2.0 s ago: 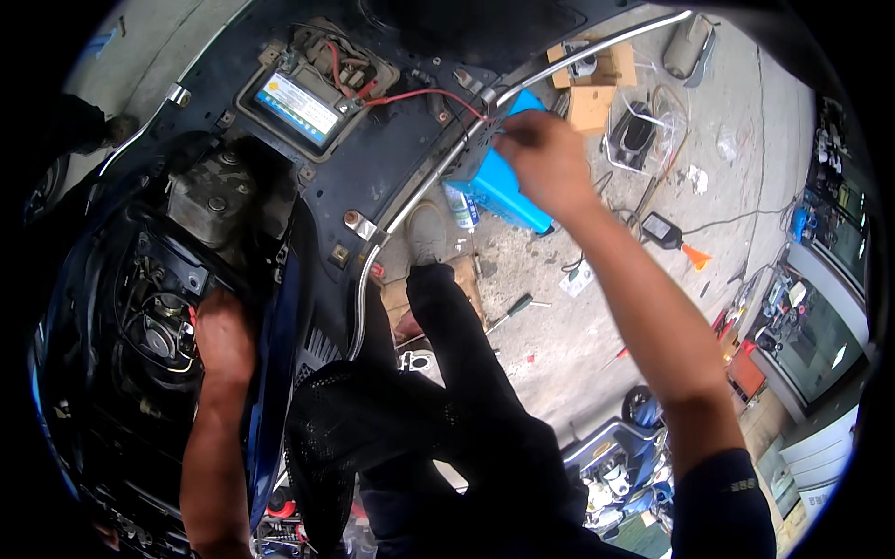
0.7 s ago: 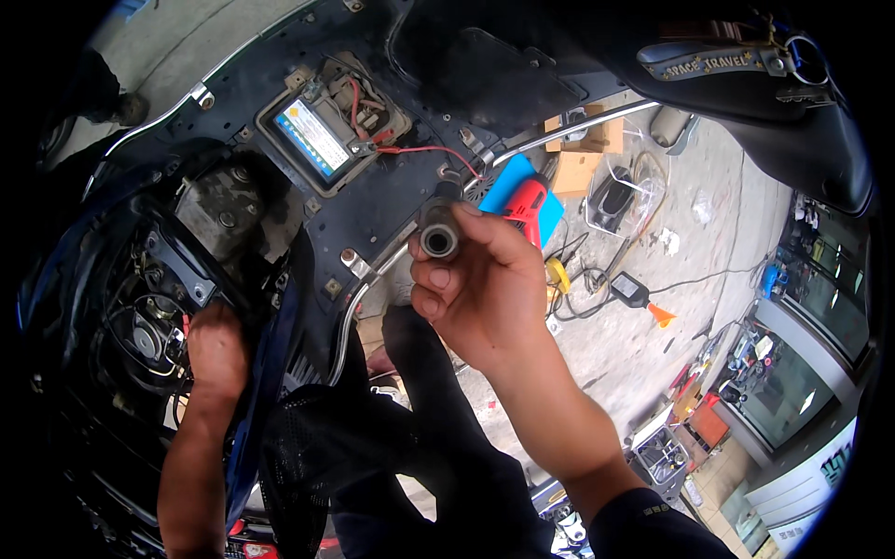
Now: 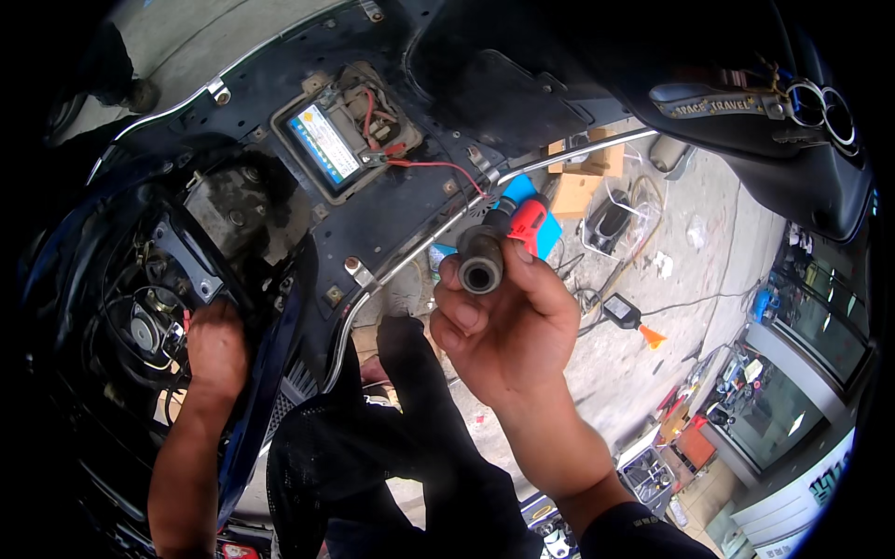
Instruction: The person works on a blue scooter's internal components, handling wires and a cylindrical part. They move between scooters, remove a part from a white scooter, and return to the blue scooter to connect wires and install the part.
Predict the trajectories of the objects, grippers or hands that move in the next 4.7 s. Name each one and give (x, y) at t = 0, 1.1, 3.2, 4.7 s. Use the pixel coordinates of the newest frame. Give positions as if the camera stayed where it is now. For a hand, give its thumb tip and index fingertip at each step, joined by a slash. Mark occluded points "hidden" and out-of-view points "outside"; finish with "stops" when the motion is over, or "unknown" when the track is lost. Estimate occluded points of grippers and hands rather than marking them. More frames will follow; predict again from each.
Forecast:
black and metal cylindrical spark plug cap: (482, 257) (450, 270) (438, 184) (420, 166)
right hand: (525, 241)/(478, 244) (440, 302)/(459, 241) (425, 190)/(439, 186) (436, 297)/(442, 286)

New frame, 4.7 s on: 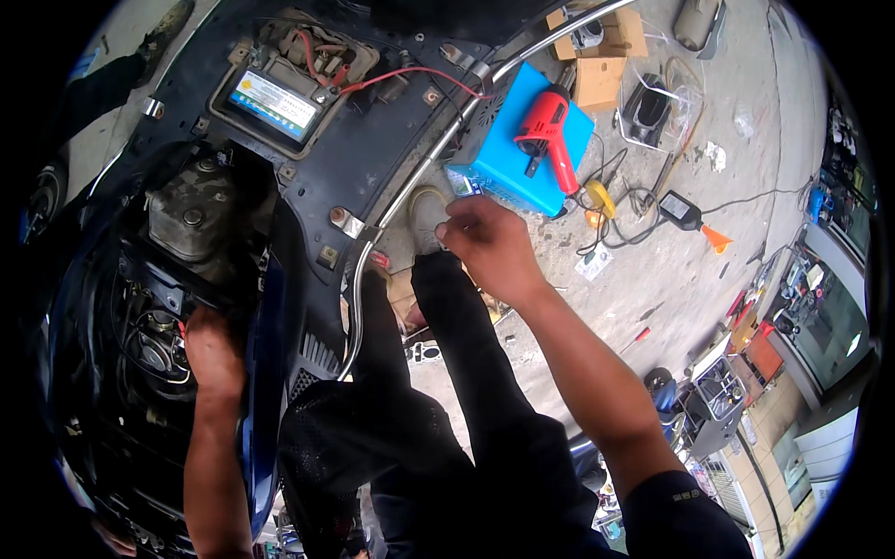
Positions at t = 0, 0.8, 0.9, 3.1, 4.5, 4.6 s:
screwdriver with dark green handle: (535, 288) (535, 288) (535, 288) (534, 261) hidden hidden
wire with red alligator clip: (182, 328) (170, 334) (169, 332) (175, 338) (221, 283) (222, 282)
left hand: (228, 328)/(228, 306) (207, 330)/(207, 306) (208, 329)/(208, 306) (218, 335)/(214, 312) (263, 283)/(270, 276) (263, 283)/(270, 276)
right hand: (444, 230)/(451, 215) (455, 233)/(461, 219) (457, 233)/(463, 220) (525, 267)/(531, 256) (107, 476)/(87, 475) (111, 476)/(93, 476)

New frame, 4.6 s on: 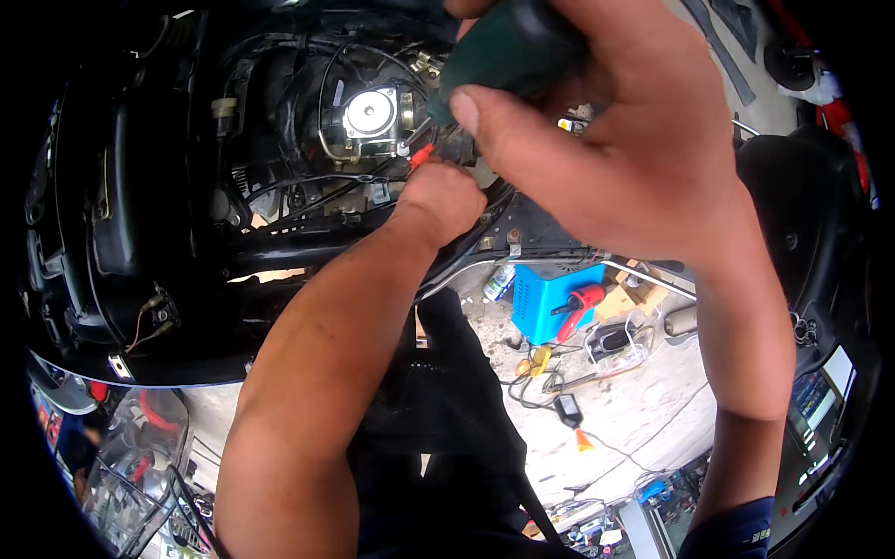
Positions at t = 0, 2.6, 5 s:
screwdriver with dark green handle: (501, 59) hidden (422, 131)
left hand: (458, 204)/(453, 203) (467, 194)/(467, 191) (458, 204)/(452, 205)
right hand: (500, 124)/(464, 38) (441, 171)/(387, 91) (489, 211)/(452, 106)

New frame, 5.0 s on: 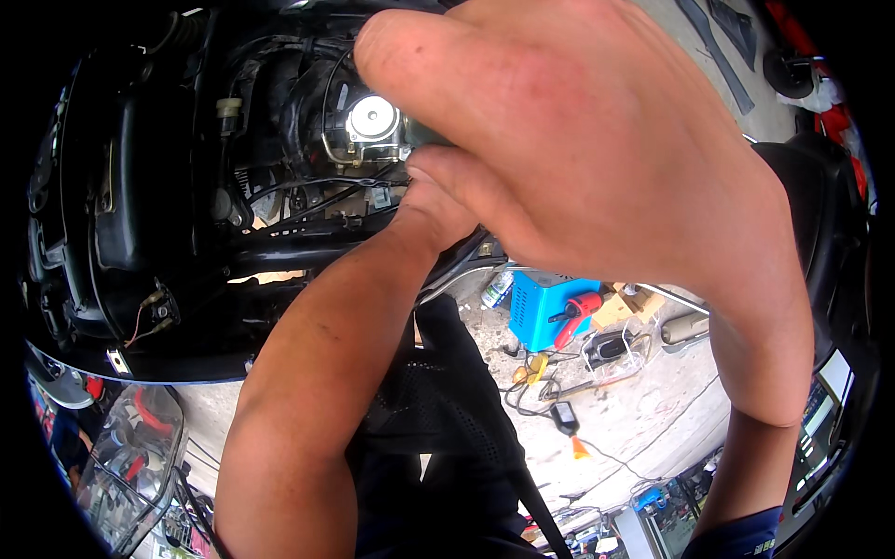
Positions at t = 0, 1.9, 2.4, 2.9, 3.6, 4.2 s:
black and metal cylindrical spark plug cap: hidden (568, 219) (568, 219) (568, 222) (567, 226) (716, 445)
screwdriver with dark green handle: (427, 136) hidden hidden hidden (528, 266) (682, 485)
wire with red alligator clip: hidden (392, 159) (390, 158) (388, 154) (458, 168) (458, 168)
left hand: (457, 211)/(451, 211) (421, 195)/(417, 192) (419, 194)/(414, 192) (405, 193)/(407, 190) (452, 310)/(464, 288) (702, 459)/(751, 374)
right hand: (491, 214)/(457, 112) (804, 335)/(801, 351) (802, 340)/(799, 353) (799, 342)/(803, 345) (561, 223)/(555, 232) (734, 420)/(709, 416)

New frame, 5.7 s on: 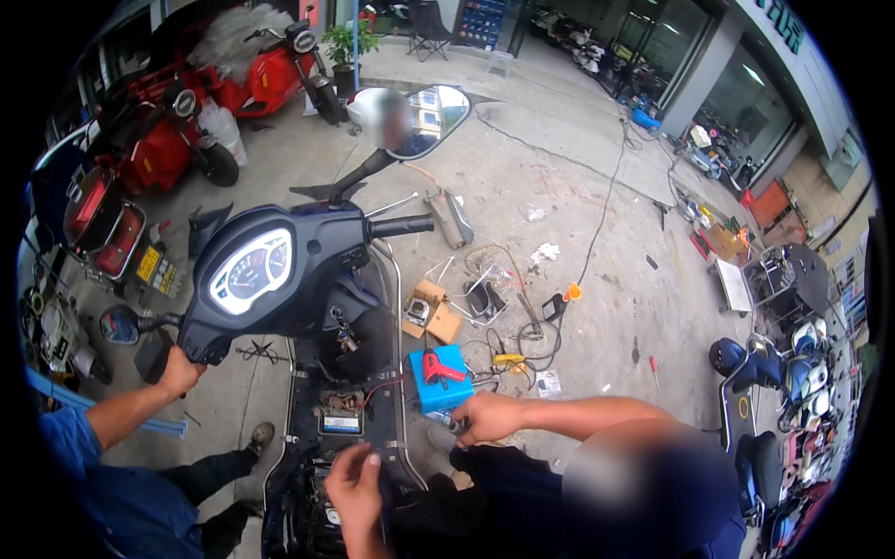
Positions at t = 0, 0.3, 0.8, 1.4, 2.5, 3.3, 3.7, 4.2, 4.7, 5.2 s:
screwdriver with dark green handle: hidden hidden hidden hidden hidden (759, 343) (781, 359) (777, 391) (805, 392) (814, 383)
left hand: (373, 457)/(368, 450) (311, 468)/(303, 463) (401, 380)/(389, 371) (655, 288)/(649, 286) (744, 245)/(740, 245) (778, 286)/(778, 287) (788, 304)/(788, 304) (805, 335)/(805, 335) (810, 353)/(810, 352) (810, 361)/(809, 361)
right hand: (462, 445)/(460, 431) (553, 274)/(554, 246) (583, 432)/(588, 431) (652, 428)/(653, 436) (723, 342)/(721, 348) (760, 338)/(758, 345) (781, 357)/(781, 363) (778, 389)/(777, 394) (805, 391)/(806, 394) (814, 382)/(814, 384)

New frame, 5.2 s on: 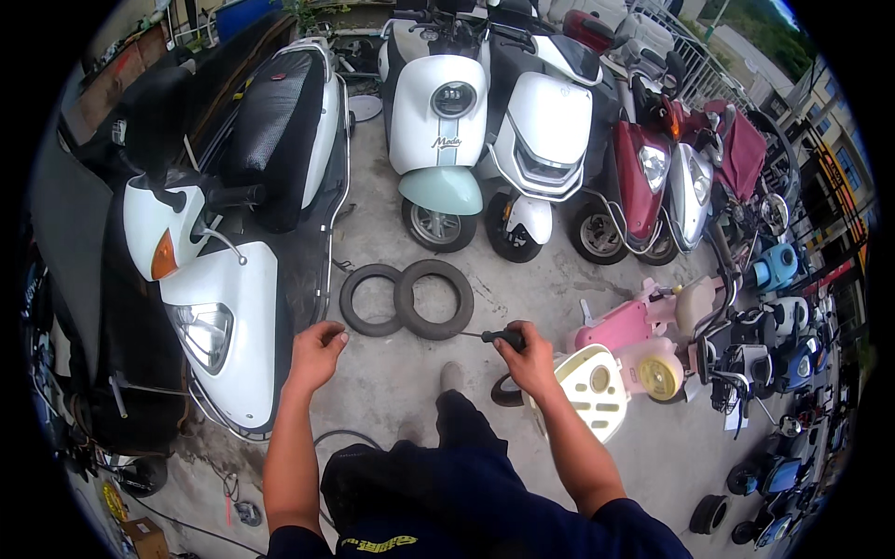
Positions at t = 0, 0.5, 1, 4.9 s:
screwdriver with dark green handle: (502, 337) (380, 171) (240, 141) hidden
left hand: (343, 336)/(341, 331) (325, 239)/(324, 240) (286, 235)/(287, 238) (259, 213)/(269, 207)
right hand: (497, 338)/(511, 327) (379, 178)/(380, 163) (241, 146)/(237, 138) unknown

